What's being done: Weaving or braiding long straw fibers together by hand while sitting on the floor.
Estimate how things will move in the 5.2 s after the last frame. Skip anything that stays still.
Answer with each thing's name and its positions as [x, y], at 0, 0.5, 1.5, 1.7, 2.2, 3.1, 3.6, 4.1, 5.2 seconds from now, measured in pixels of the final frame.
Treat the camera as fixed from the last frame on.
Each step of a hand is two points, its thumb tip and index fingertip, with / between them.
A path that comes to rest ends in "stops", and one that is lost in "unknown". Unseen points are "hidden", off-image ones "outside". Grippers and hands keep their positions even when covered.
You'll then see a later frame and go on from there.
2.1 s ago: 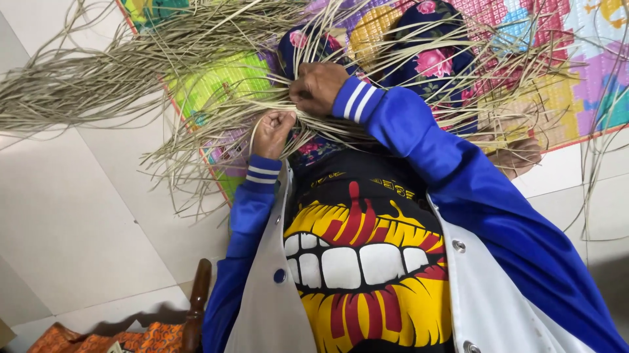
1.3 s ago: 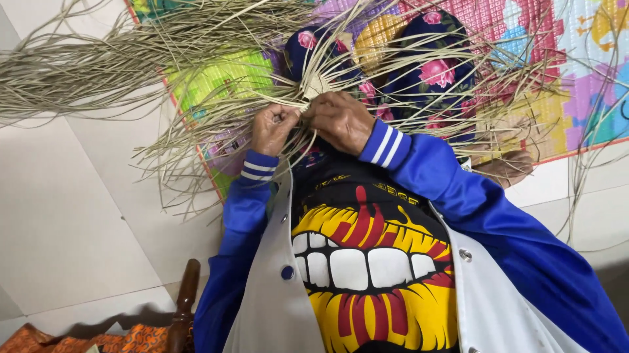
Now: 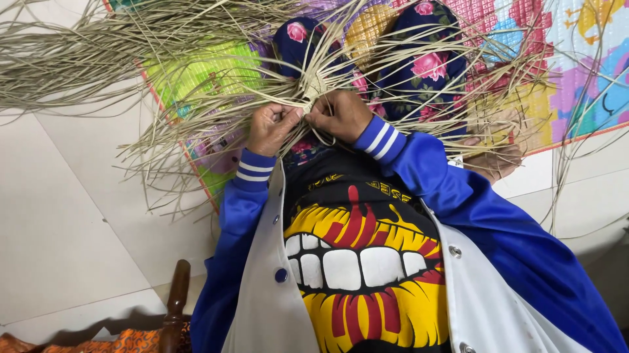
left hand: [305, 108]/[302, 112] [301, 108]/[295, 113] [299, 116]/[299, 117] [295, 112]/[298, 114] [292, 115]/[291, 112] [296, 109]/[285, 119] [292, 110]/[282, 119] [297, 107]/[292, 117] [304, 114]/[301, 115]
right hand: [311, 120]/[317, 121] [312, 118]/[314, 116] [286, 120]/[291, 112] [284, 101]/[290, 101] [276, 121]/[280, 119] [280, 101]/[276, 93] [279, 96]/[282, 91] [295, 107]/[306, 104] [318, 129]/[329, 131]

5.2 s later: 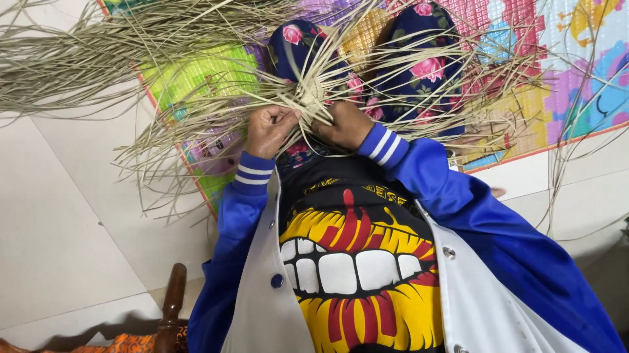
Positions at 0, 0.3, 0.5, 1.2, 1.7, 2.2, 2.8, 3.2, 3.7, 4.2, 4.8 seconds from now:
left hand: [302, 114]/[298, 115] [302, 113]/[299, 114] [304, 111]/[301, 115] [300, 118]/[297, 118] [294, 110]/[289, 114] [292, 112]/[285, 115] [294, 106]/[289, 113] [297, 104]/[293, 108] [301, 109]/[297, 110] [301, 105]/[300, 106] [296, 112]/[291, 111]
right hand: [315, 129]/[326, 131] [314, 123]/[320, 132] [316, 130]/[320, 132] [299, 108]/[304, 112] [297, 100]/[292, 94] [284, 105]/[284, 99] [315, 121]/[313, 118] [311, 120]/[312, 114] [314, 126]/[327, 120] [310, 117]/[324, 119] [301, 101]/[294, 93]

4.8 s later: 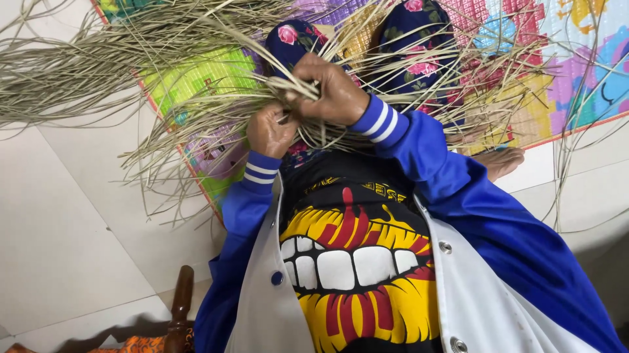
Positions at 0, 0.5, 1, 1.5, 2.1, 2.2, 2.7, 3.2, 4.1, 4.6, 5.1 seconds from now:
partly woven straw piece with long loose fibers: [309, 98] [308, 96] [308, 96] [311, 98] [313, 99] [314, 98] [311, 101] [316, 99] [314, 106] stops
left hand: [296, 113]/[291, 112] [294, 111]/[288, 117] [298, 110]/[297, 119] [299, 112]/[300, 117] [299, 114]/[298, 115] [299, 112]/[300, 112] [307, 115]/[303, 115] [310, 119]/[308, 114] [304, 120]/[300, 119] [306, 123]/[301, 128] [305, 122]/[305, 123]
right hand: [300, 102]/[292, 95] [298, 101]/[302, 95] [312, 118]/[314, 117] [316, 108]/[321, 100] [306, 129]/[307, 146] [322, 124]/[318, 133] [318, 127]/[321, 121] [310, 115]/[321, 117] unknown

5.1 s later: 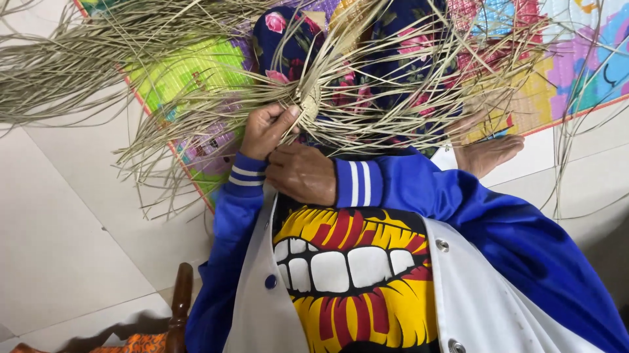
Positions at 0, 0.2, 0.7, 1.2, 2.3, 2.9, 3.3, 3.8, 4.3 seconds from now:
partly woven straw piece with long loose fibers: [308, 102] [306, 102] [302, 101] [299, 100] [299, 98] [296, 98] [293, 99] [297, 98] [299, 100]
left hand: [298, 114]/[298, 115] [299, 118]/[295, 119] [293, 117]/[288, 114] [281, 118]/[280, 119] [281, 129]/[277, 128] [280, 123]/[275, 124] [276, 129]/[274, 127] [282, 128]/[284, 123] [286, 126]/[284, 127]
right hand: [265, 182]/[274, 178] [256, 179]/[264, 178] [231, 227]/[248, 216] [301, 120]/[303, 113] [291, 127]/[303, 124] [291, 120]/[300, 118] [271, 121]/[271, 115] [292, 133]/[300, 135] [290, 117]/[287, 115]

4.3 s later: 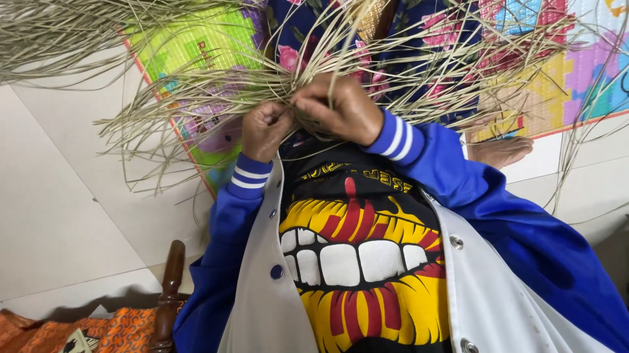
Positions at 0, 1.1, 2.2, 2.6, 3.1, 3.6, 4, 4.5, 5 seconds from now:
right hand: [300, 106]/[296, 104] [310, 122]/[315, 124] [290, 108]/[287, 97] [298, 120]/[301, 118] [308, 121]/[313, 119] [309, 124]/[313, 128] [297, 109]/[299, 112] [293, 102]/[298, 92] [296, 110]/[300, 101]

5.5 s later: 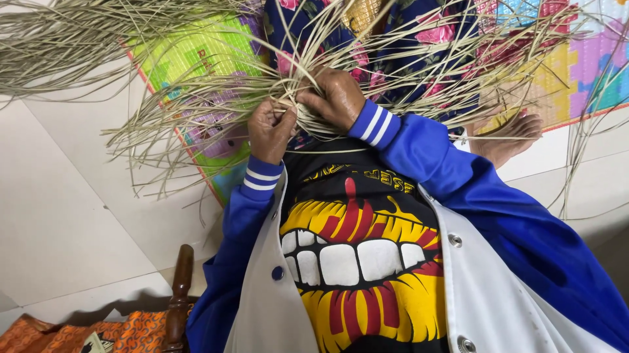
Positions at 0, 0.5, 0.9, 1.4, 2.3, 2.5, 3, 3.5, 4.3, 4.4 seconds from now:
right hand: [299, 98]/[305, 93] [295, 111]/[302, 103] [294, 119]/[300, 110] [303, 117]/[308, 113] [291, 109]/[301, 105] [299, 104]/[310, 103] [309, 98]/[307, 102] unknown

